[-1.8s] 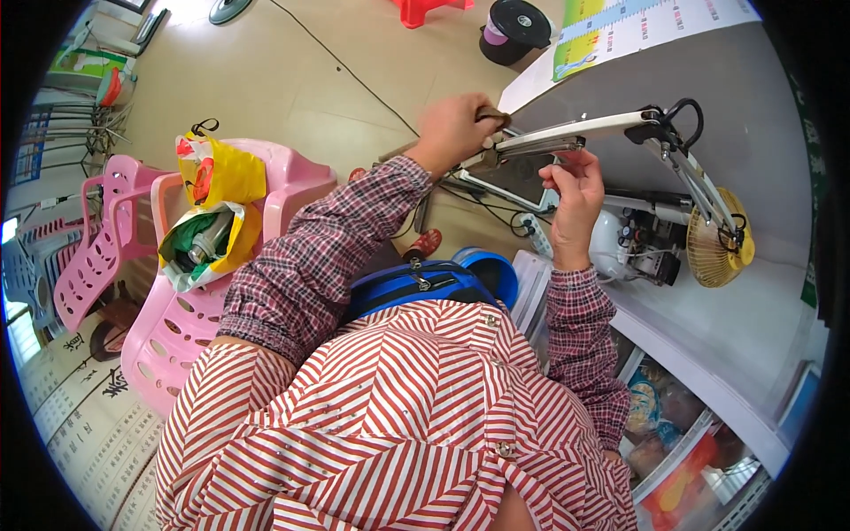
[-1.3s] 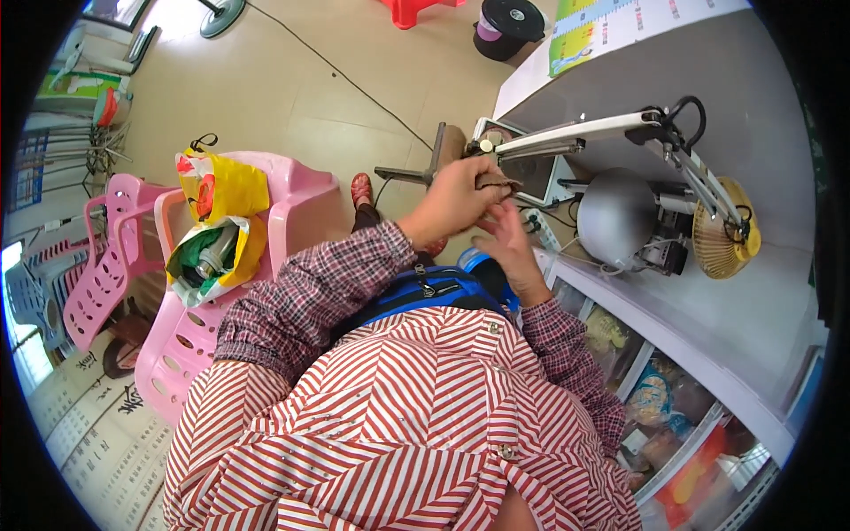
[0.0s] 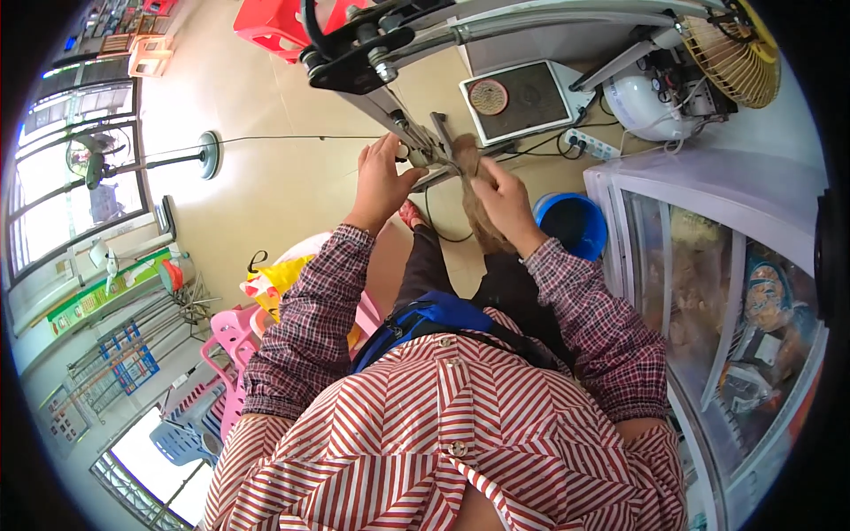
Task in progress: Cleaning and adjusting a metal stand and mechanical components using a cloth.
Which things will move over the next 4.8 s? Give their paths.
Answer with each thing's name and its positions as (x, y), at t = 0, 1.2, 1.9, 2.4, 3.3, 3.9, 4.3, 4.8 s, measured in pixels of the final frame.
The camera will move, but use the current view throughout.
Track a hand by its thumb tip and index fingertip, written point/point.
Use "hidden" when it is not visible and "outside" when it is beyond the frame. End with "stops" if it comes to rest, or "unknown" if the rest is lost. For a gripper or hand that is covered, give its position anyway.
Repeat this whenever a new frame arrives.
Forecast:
brown cleaning cloth: (475, 192) (450, 168) (447, 160) (408, 225) (442, 132) (393, 149) (378, 140) (381, 129)
articulated metal lamp stand with yellow caged head: (396, 117) (346, 153) (351, 156) (452, 144) (515, 194) (489, 194) (462, 193) (456, 203)
left hand: (420, 174)/(402, 140) (413, 183)/(398, 131) (412, 186)/(395, 132) (382, 210)/(414, 210) (432, 140)/(439, 128) (384, 170)/(393, 154) (364, 171)/(384, 147) (362, 186)/(392, 145)
right hand: (474, 183)/(471, 166) (451, 168)/(448, 174) (446, 170)/(444, 172) (402, 234)/(389, 217) (398, 135)/(478, 85) (402, 157)/(468, 87) (397, 169)/(449, 98) (390, 169)/(444, 100)

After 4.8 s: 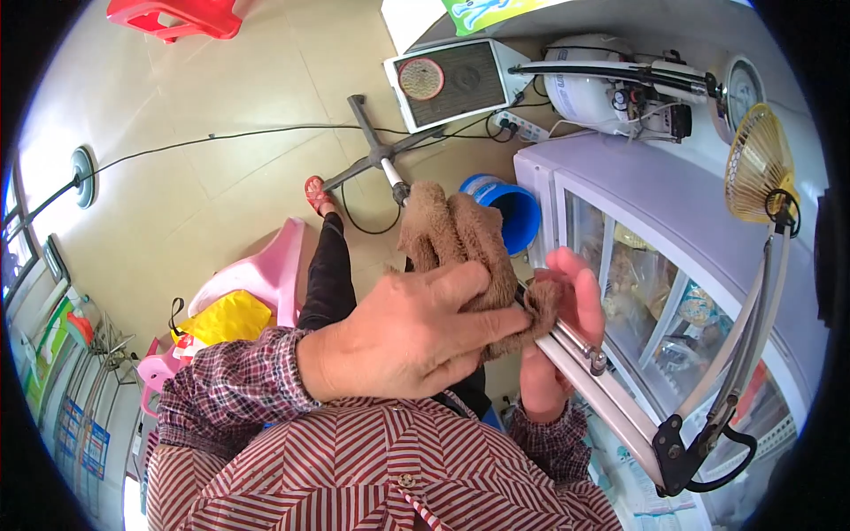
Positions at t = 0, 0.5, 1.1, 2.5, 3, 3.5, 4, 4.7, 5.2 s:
brown cleaning cloth: (467, 259) (442, 225) (431, 220) (444, 249) (479, 278) (450, 315) (452, 323) (454, 326) (456, 280)
articulated metal lamp stand with yellow caged head: (574, 361) (555, 341) (542, 337) (540, 326) (558, 308) (558, 292) (565, 298) (556, 287) (558, 283)
left hand: (468, 350)/(520, 314) (443, 298)/(481, 268) (430, 288)/(457, 260) (453, 322)/(489, 280) (469, 345)/(532, 314) (441, 376)/(481, 362) (432, 332)/(474, 322) (490, 335)/(469, 315) (493, 325)/(512, 308)
right hand: (526, 348)/(587, 268) (522, 353)/(583, 262) (527, 353)/(585, 273) (475, 281)/(499, 241) (510, 267)/(505, 232) (566, 265)/(527, 235) (560, 281)/(534, 257) (567, 275)/(539, 243) (559, 283)/(545, 264)

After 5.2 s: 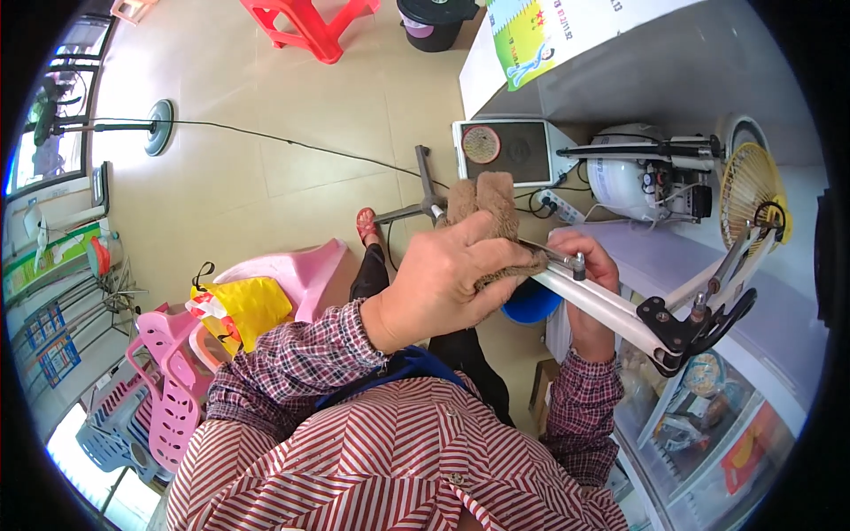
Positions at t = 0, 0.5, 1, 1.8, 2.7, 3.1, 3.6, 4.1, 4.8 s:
brown cleaning cloth: (489, 228) (487, 222) (495, 214) (511, 212) (511, 219) (509, 218) (514, 218) (517, 209) (528, 214)
articulated metal lamp stand with yellow caged head: (568, 285) (565, 286) (568, 291) (570, 296) (571, 292) (572, 293) (572, 295) (573, 302) (573, 293)
left hand: (511, 278)/(528, 255) (489, 276)/(527, 256) (510, 283)/(536, 261) (534, 270)/(545, 243) (528, 268)/(543, 247) (518, 279)/(541, 267) (521, 286)/(545, 270) (534, 279)/(548, 252) (526, 281)/(543, 267)
right hand: (567, 264)/(557, 250) (561, 270)/(550, 259) (562, 270)/(558, 262) (558, 273)/(558, 261) (562, 270)/(563, 266) (563, 273)/(562, 263) stops

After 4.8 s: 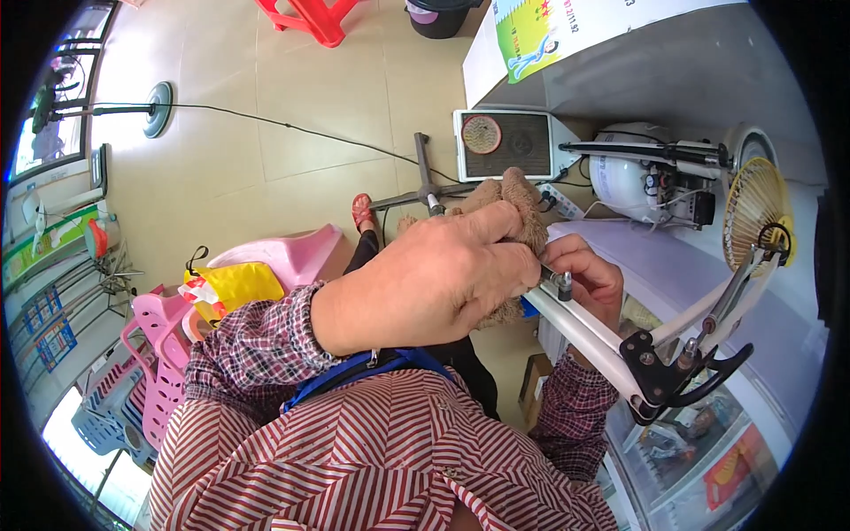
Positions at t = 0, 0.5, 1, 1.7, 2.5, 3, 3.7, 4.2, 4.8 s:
brown cleaning cloth: (511, 219) (477, 204) (496, 239) (459, 215) (453, 209) (461, 207) (516, 256) (451, 225) (480, 257)
articulated metal lamp stand with yellow caged head: (555, 305) (552, 295) (552, 309) (536, 292) (539, 294) (544, 295) (565, 321) (540, 280) (549, 299)
left hand: (505, 291)/(524, 277) (501, 260)/(503, 247) (523, 298)/(530, 285) (485, 260)/(490, 247) (469, 239)/(469, 231) (481, 256)/(487, 245) (489, 367)/(496, 362) (455, 246)/(459, 232) (482, 312)/(491, 304)
right hand: (551, 287)/(548, 273) (551, 281)/(547, 265) (558, 285)/(547, 274) (566, 299)/(555, 287) (569, 294)/(552, 289) (565, 296)/(555, 288) (544, 274)/(544, 270) (552, 287)/(554, 272) (555, 274)/(554, 260)

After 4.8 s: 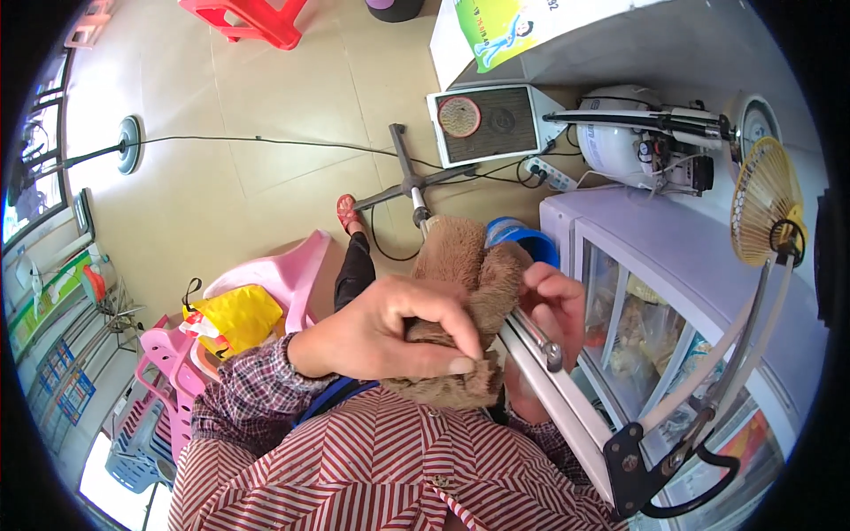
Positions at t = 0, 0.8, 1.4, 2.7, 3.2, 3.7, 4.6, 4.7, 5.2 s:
brown cleaning cloth: (458, 305) (431, 342) (435, 304) (498, 256) (412, 257) (452, 267) (416, 239) (384, 277) (459, 303)
articulated metal lamp stand with yellow caged head: (534, 356) (448, 237) (448, 237) (486, 214) (465, 196) (477, 199) (525, 212) (522, 213) (530, 223)
left hand: (465, 366)/(474, 357) (403, 333)/(410, 316) (428, 318)/(427, 277) (478, 254)/(516, 200) (396, 249)/(421, 196) (452, 268)/(474, 222) (393, 242)/(424, 220) (383, 269)/(412, 242) (410, 275)/(417, 229)
right hand: (544, 308)/(542, 290) (500, 308)/(488, 298) (493, 281)/(487, 284) (457, 288)/(498, 263) (462, 296)/(471, 271) (469, 281)/(486, 253) (461, 273)/(489, 241) (452, 287)/(477, 254) (468, 301)/(479, 287)

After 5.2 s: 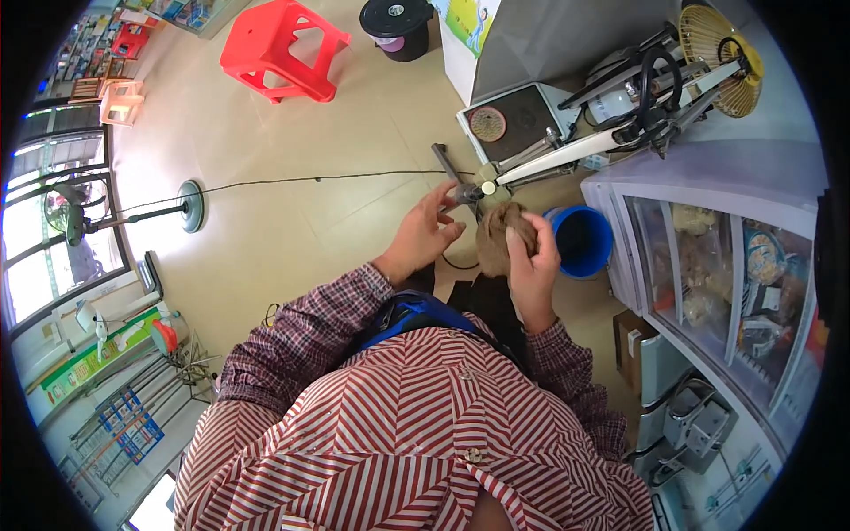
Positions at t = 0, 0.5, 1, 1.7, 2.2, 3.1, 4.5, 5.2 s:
brown cleaning cloth: (505, 236) (501, 245) (495, 195) (484, 181) (479, 169) (470, 207) (481, 202) (539, 222)
articulated metal lamp stand with yellow caged head: (551, 159) (568, 162) (584, 171) (604, 180) (603, 194) (604, 175) (582, 103) (564, 102)
left hand: (458, 226)/(455, 185) (468, 256)/(468, 221) (488, 210)/(492, 174) (482, 186)/(483, 165) (481, 174)/(482, 153) (464, 202)/(467, 192) (483, 202)/(471, 191) (486, 229)/(462, 213)
right hand: (512, 231)/(520, 218) (504, 240)/(509, 231) (529, 207)/(555, 168) (534, 164)/(535, 147) (544, 167)/(540, 148) (533, 164)/(524, 147) (523, 138)/(514, 118) (549, 205)/(548, 188)

